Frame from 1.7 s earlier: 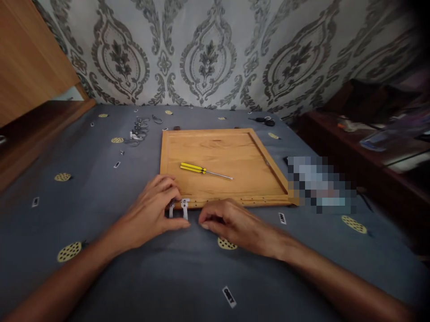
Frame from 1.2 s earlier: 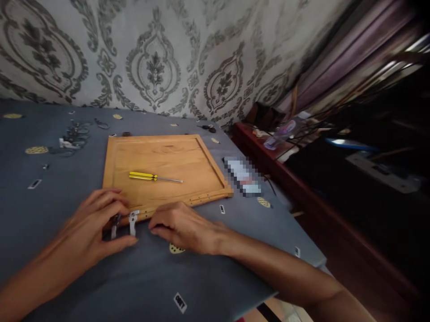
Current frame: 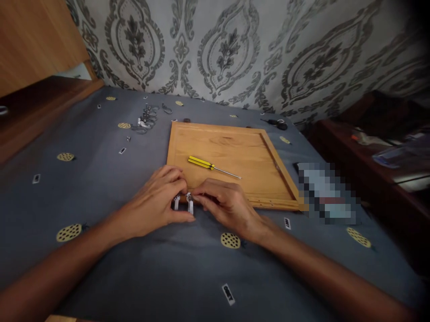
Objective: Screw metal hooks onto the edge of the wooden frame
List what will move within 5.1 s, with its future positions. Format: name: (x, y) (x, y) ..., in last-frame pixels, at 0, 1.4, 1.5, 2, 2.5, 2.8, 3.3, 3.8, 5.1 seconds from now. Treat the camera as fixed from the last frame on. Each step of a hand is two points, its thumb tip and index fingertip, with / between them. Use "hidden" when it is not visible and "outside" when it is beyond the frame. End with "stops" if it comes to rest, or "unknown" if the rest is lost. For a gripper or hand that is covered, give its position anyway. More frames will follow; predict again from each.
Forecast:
yellow and black screwdriver: (210, 166) (210, 166) (210, 166) (210, 166) (210, 166) (210, 166) (204, 163) (221, 142) (214, 163)
right hand: (195, 195)/(191, 200) (194, 198)/(187, 200) (194, 198)/(187, 201) (194, 201)/(182, 201) (194, 202)/(184, 193) (207, 180)/(198, 173) (207, 167)/(205, 166) (214, 150)/(211, 141) (207, 165)/(211, 165)

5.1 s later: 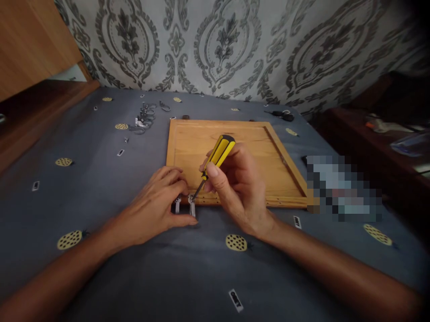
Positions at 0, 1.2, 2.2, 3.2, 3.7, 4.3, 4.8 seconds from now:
yellow and black screwdriver: (214, 164) (211, 166) (208, 168) (217, 172) (220, 173) (233, 175) (238, 175)
right hand: (205, 166)/(210, 165) (191, 179)/(208, 170) (192, 163)/(201, 152) (209, 155)/(194, 144) (211, 154)/(199, 145) (214, 154)/(201, 159) (215, 161)/(196, 163)

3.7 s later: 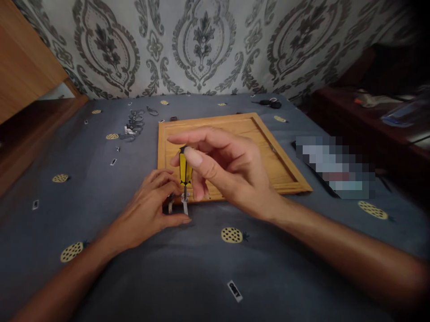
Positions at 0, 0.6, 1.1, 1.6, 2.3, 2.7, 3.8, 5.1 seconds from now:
right hand: (176, 156)/(171, 148) (179, 155)/(171, 161) (179, 162)/(165, 166) (177, 170)/(171, 163) (178, 171)/(168, 163) (175, 174)/(171, 162) (176, 173)/(176, 172) (184, 178)/(158, 155)

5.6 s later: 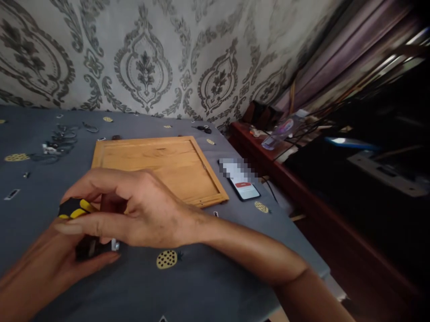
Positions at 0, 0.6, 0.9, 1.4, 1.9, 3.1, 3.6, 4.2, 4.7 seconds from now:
yellow and black screwdriver: (82, 213) (76, 215) (76, 212) (80, 206) (80, 208) (74, 211) (67, 217) stops
left hand: (111, 241)/(106, 234) (115, 240)/(119, 222) (117, 243)/(106, 238) (117, 247)/(106, 235) (116, 244)/(116, 226) (117, 246)/(104, 239) stops
right hand: (62, 231)/(40, 212) (58, 239)/(78, 215) (61, 220)/(56, 203) (65, 217)/(59, 196) (52, 227)/(84, 202) (60, 212)/(48, 197) (52, 218)/(39, 204) (55, 218)/(42, 203) (50, 226)/(47, 209)

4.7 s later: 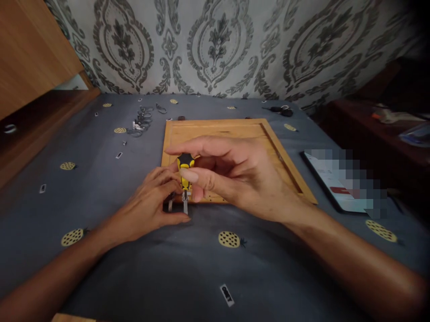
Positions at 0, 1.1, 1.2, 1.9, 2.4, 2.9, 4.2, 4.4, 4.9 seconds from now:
yellow and black screwdriver: (185, 174) (195, 170) (196, 172) (193, 173) (194, 173) (193, 173) (189, 172) (187, 175) (193, 170)
left hand: (190, 212)/(180, 203) (189, 213)/(183, 199) (190, 212)/(183, 199) (191, 212)/(185, 201) (190, 210)/(186, 199) (191, 210)/(186, 200) (187, 207)/(179, 198) (186, 208)/(181, 199) (181, 206)/(177, 197)
right hand: (176, 179)/(171, 166) (180, 179)/(181, 172) (180, 183)/(192, 178) (179, 183)/(199, 181) (177, 183)/(199, 180) (178, 181)/(200, 180) (183, 185)/(186, 182) (178, 187)/(182, 177) (181, 187)/(194, 181)

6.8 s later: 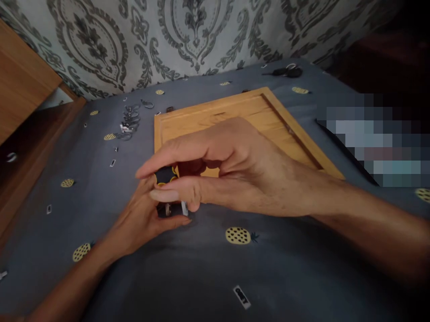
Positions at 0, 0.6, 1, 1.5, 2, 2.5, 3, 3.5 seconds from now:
yellow and black screwdriver: (168, 180) (170, 175) (173, 178) (194, 148) (179, 166) (178, 171) (173, 172) (178, 168)
right hand: (147, 194)/(143, 189) (146, 190)/(149, 187) (144, 197)/(170, 191) unknown

